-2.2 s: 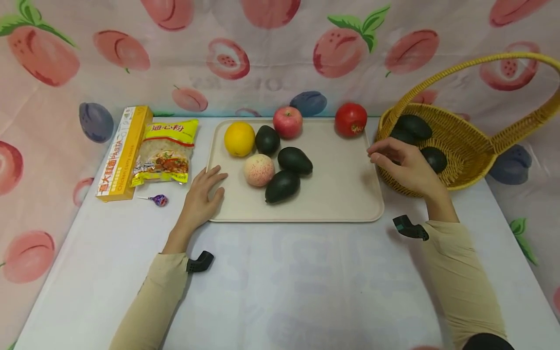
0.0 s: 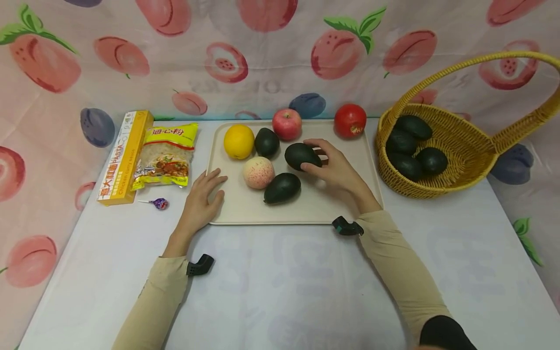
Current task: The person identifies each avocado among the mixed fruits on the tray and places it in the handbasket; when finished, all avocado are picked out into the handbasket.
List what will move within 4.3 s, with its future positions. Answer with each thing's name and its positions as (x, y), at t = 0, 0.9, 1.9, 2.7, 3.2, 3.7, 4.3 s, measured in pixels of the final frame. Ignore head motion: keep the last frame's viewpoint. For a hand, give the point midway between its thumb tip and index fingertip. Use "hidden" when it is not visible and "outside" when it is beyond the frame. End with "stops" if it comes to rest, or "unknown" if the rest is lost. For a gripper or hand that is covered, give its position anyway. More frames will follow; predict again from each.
dark green avocado: (303, 157) (350, 144) (415, 131) (442, 133) (450, 136) stops
right hand: (304, 154) (355, 143) (426, 132) (450, 134) (457, 133) (455, 130) (451, 131)

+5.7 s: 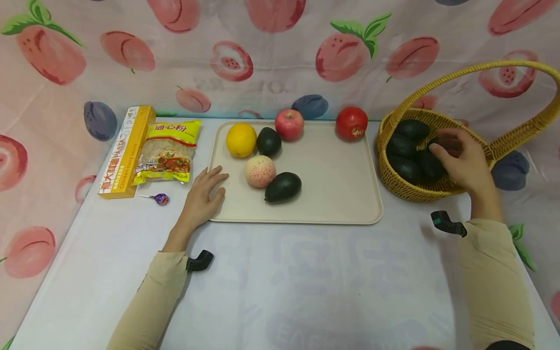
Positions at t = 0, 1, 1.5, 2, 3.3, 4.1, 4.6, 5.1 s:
dark green avocado: (283, 188) (283, 188) (283, 188) (283, 188) (308, 183) (347, 169) (377, 165) (403, 163)
right hand: (435, 139) (383, 163) (350, 171) (312, 180) (307, 185) (351, 171) (382, 166) (407, 163)

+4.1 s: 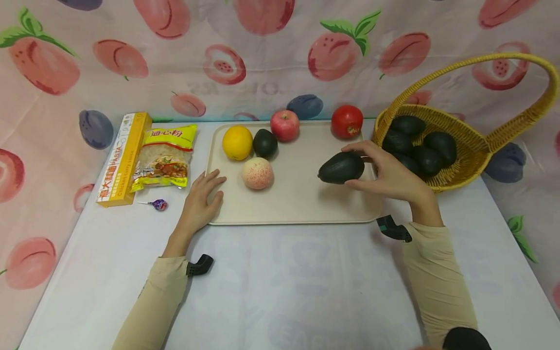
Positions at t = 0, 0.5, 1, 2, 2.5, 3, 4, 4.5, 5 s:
dark green avocado: (342, 168) (372, 163) (398, 160) (432, 169) (436, 171) (430, 174) stops
right hand: (346, 170) (377, 163) (403, 160) (437, 165) (438, 168) (425, 168) (429, 161) (414, 156) (388, 155)

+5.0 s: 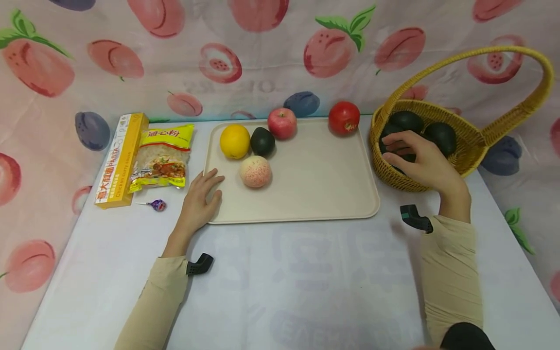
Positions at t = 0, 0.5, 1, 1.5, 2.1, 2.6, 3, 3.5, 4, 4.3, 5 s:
dark green avocado: (262, 142) (262, 142) (262, 142) (262, 142) (262, 142) (262, 143) (263, 142) (269, 137) (283, 130) (291, 133) (321, 135)
right hand: (385, 151) (345, 152) (315, 154) (283, 150) (263, 149) (259, 150) (258, 146) (266, 139) (282, 129) (292, 131) (324, 138)

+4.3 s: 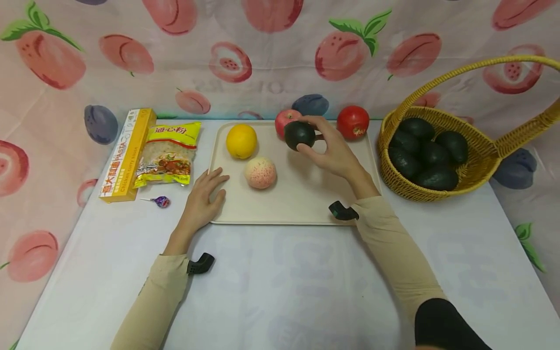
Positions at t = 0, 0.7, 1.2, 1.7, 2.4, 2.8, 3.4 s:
dark green avocado: (299, 135) (330, 139) (358, 139) (398, 136) (446, 138) (467, 141) (477, 162)
right hand: (301, 134) (333, 142) (363, 145) (399, 144) (447, 142) (469, 143) (473, 155)

